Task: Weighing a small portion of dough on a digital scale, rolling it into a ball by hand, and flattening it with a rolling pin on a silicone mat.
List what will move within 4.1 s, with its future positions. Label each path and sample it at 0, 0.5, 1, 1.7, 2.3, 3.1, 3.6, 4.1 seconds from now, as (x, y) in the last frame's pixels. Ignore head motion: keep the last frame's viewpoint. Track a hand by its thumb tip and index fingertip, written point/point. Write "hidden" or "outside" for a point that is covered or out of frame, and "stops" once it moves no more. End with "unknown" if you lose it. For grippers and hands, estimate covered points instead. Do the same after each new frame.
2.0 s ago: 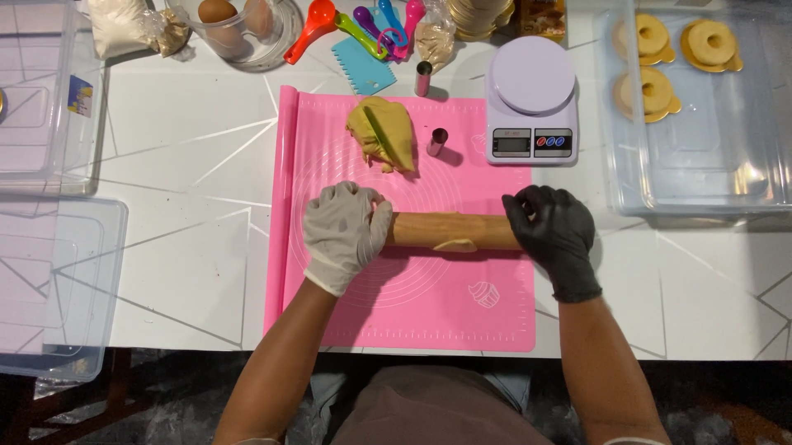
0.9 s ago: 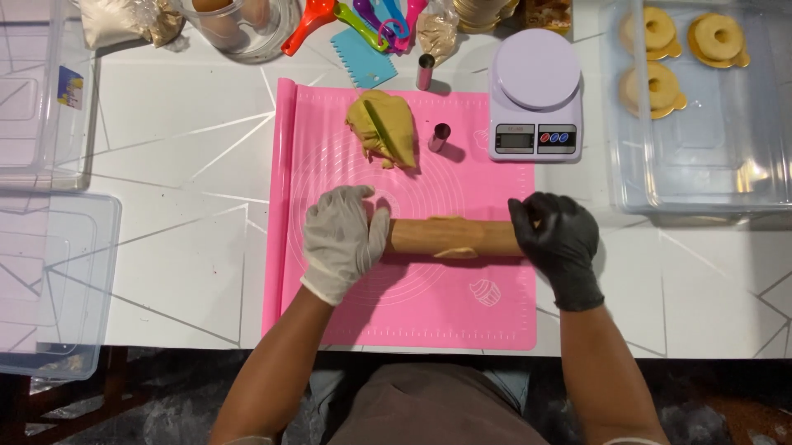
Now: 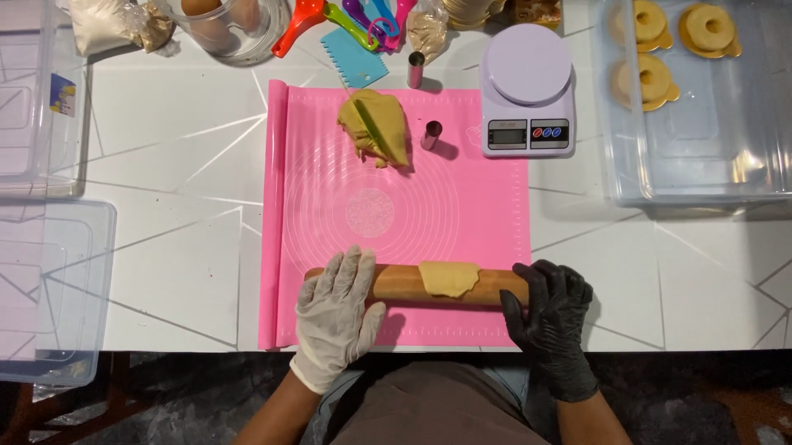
wooden rolling pin: (447, 284) (447, 235) (446, 266) (447, 256) (446, 216) (452, 233) (446, 188) (447, 221)
small piece of yellow dough: (449, 278) (452, 251) (451, 254) (451, 277) (453, 248) (452, 261) (451, 221) (450, 243)
left hand: (380, 302)/(370, 255) (384, 215)/(369, 183) (386, 273)/(381, 236) (386, 250)/(378, 219) (382, 187)/(361, 167) (383, 216)/(359, 173) (362, 128)/(327, 95) (378, 207)/(363, 175)
right hand: (508, 291)/(516, 270) (501, 207)/(518, 216) (507, 262)/(512, 246) (506, 237)/(514, 228) (507, 180)/(525, 195) (507, 204)/(521, 184) (519, 125)/(532, 126) (500, 200)/(512, 195)

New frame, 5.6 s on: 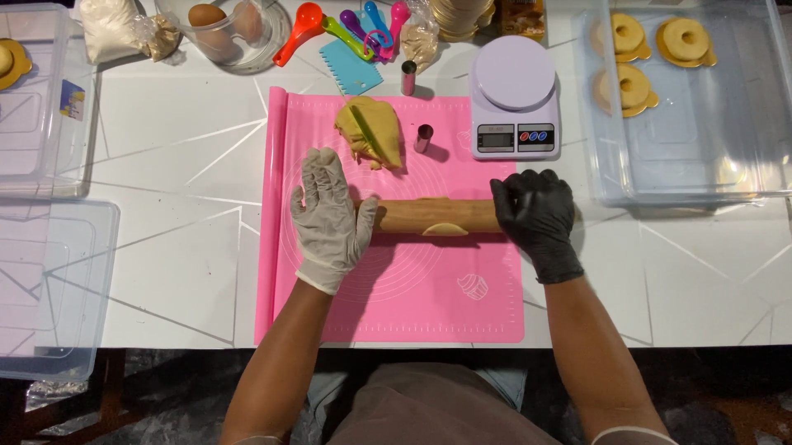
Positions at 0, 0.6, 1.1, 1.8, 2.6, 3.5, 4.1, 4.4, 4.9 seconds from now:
wooden rolling pin: (439, 216) (441, 212) (442, 211) (441, 210) (439, 254) (439, 215) (444, 204) (448, 213) (440, 251)
small piece of yellow dough: (443, 227) (447, 226) (441, 223) (440, 243) (438, 243) (443, 247) (443, 243) (443, 243) (439, 227)
left hand: (374, 196)/(330, 153) (390, 214)/(340, 160) (384, 229)/(374, 184) (383, 230)/(378, 179) (377, 260)/(375, 233) (384, 232)/(381, 188) (386, 223)/(387, 176) (397, 231)/(391, 189) (388, 269)/(382, 229)
right hand: (493, 185)/(508, 196) (498, 185)/(509, 199) (449, 235)/(445, 211) (471, 230)/(472, 208) (500, 257)/(501, 231) (484, 237)/(494, 195) (481, 223)/(490, 182) (487, 232)/(493, 191) (480, 269)/(488, 227)

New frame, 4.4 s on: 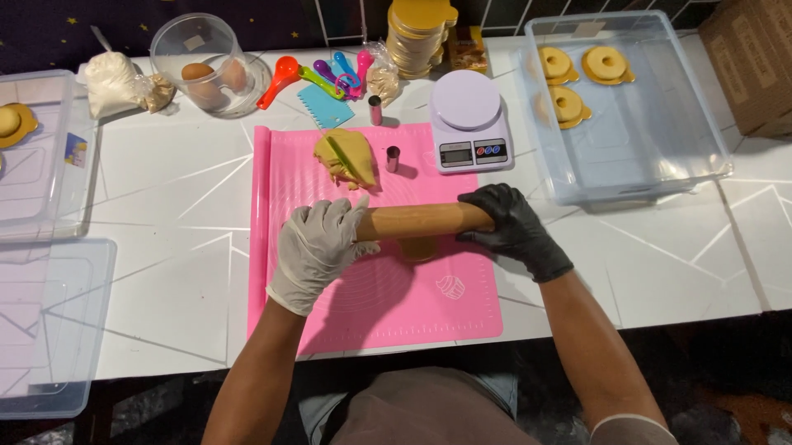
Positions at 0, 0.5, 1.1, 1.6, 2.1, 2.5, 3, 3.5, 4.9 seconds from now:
wooden rolling pin: (420, 220) (417, 255) (415, 228) (417, 262) (415, 226) (416, 258) (419, 247) (416, 242) (415, 259)
small piece of yellow dough: (420, 247) (414, 234) (417, 251) (416, 235) (419, 243) (418, 236) (416, 227) (414, 219) (415, 227)
left hand: (375, 239)/(366, 199) (371, 277)/(361, 239) (366, 221)/(350, 211) (369, 279)/(360, 244) (364, 215)/(350, 208) (368, 269)/(363, 235) (367, 251)/(353, 221) (371, 238)/(360, 222) (371, 269)/(360, 226)
right hand: (458, 236)/(459, 198) (455, 270)/(457, 229) (452, 210)/(462, 206) (466, 260)/(469, 241) (454, 201)/(471, 211) (467, 254)/(465, 237) (458, 226)/(465, 228) (451, 226)/(467, 233) (455, 247)/(452, 222)

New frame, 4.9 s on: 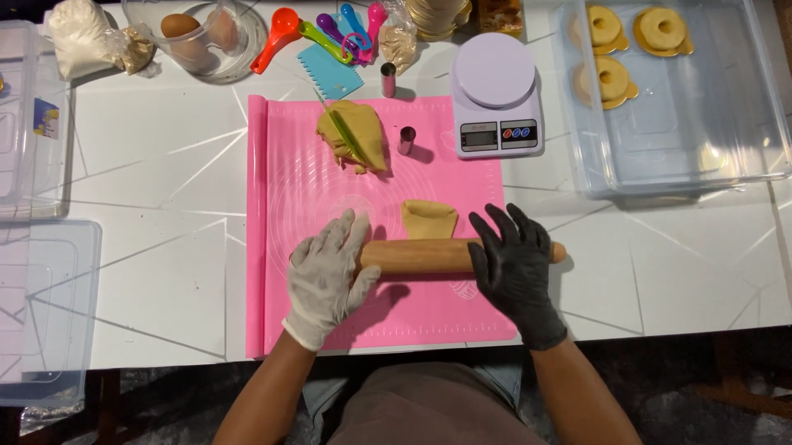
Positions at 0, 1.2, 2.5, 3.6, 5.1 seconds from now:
wooden rolling pin: (428, 257) (421, 193) (423, 273) (435, 290) (430, 295)
small piece of yellow dough: (429, 221) (429, 197) (435, 274) (437, 229) (429, 256)
left hand: (380, 268)/(368, 218) (340, 129)/(280, 102) (361, 286)/(354, 248) (383, 311)/(369, 269) (364, 308)/(367, 273)
right hand: (472, 244)/(470, 216) (459, 127)/(476, 72) (446, 297)/(443, 241) (445, 227)/(427, 206) (490, 288)/(489, 248)

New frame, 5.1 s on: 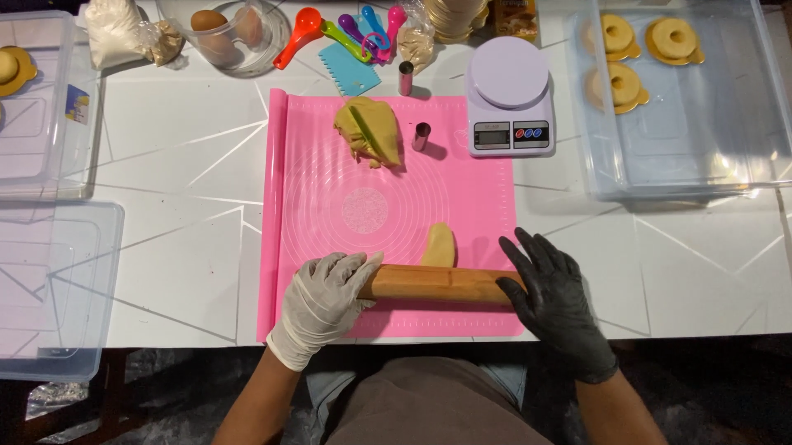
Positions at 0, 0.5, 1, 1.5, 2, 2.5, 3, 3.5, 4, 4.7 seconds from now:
wooden rolling pin: (439, 284) (435, 259) (435, 206) (433, 256) (433, 275) (433, 192) (434, 217) (433, 274) (435, 261) (436, 284)
small piece of yellow dough: (439, 247) (438, 232) (440, 218) (443, 240) (444, 274) (442, 201) (443, 199) (444, 278) (446, 261) (447, 267)
left hand: (374, 296)/(379, 259) (379, 253)/(363, 193) (351, 140)/(296, 100) (383, 240)/(335, 185) (382, 287)/(338, 228) (348, 129)/(285, 108) (371, 186)/(306, 142) (385, 300)/(342, 232) (388, 279)/(339, 220) (370, 307)/(365, 263)
right hand: (498, 280)/(499, 240) (499, 238)/(520, 187) (506, 148)/(521, 109) (498, 247)/(507, 200) (500, 282)/(514, 229) (506, 126)/(535, 81) (488, 202)/(511, 149) (491, 302)/(508, 248) (499, 273)/(511, 223) (495, 301)/(501, 263)

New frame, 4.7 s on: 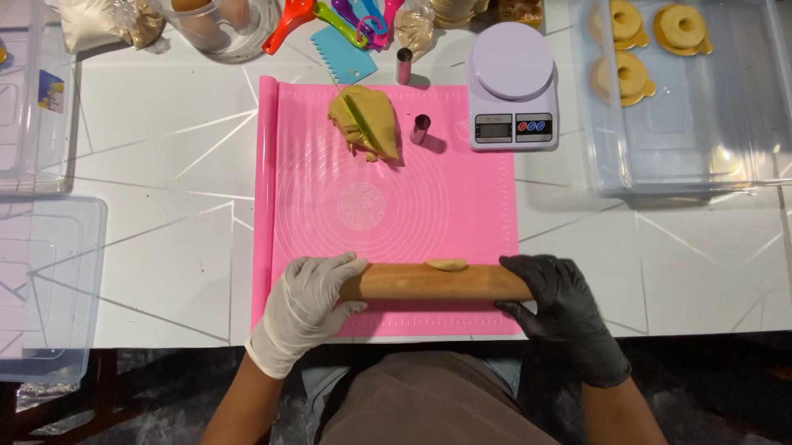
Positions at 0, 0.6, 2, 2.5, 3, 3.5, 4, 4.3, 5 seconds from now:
wooden rolling pin: (434, 282) (430, 229) (432, 301) (433, 223) (432, 239) (437, 297) (435, 222) (438, 201) (437, 273)
small piece of yellow dough: (445, 265) (443, 231) (449, 299) (444, 227) (446, 249) (448, 295) (447, 230) (446, 203) (447, 270)
left hand: (367, 306)/(361, 262) (358, 196)/(336, 144) (364, 316)/(345, 269) (363, 184)/(318, 138) (369, 224)/(328, 180) (373, 335)/(345, 282) (375, 203)/(327, 155) (373, 169)/(312, 131) (377, 290)/(349, 247)
right hand: (494, 299)/(502, 261) (494, 206)/(509, 151) (518, 337)/(516, 294) (493, 208)/(517, 154) (502, 246)/(515, 192) (523, 342)/(517, 300) (507, 214)/(513, 164) (500, 180)/(519, 123) (489, 307)/(513, 266)

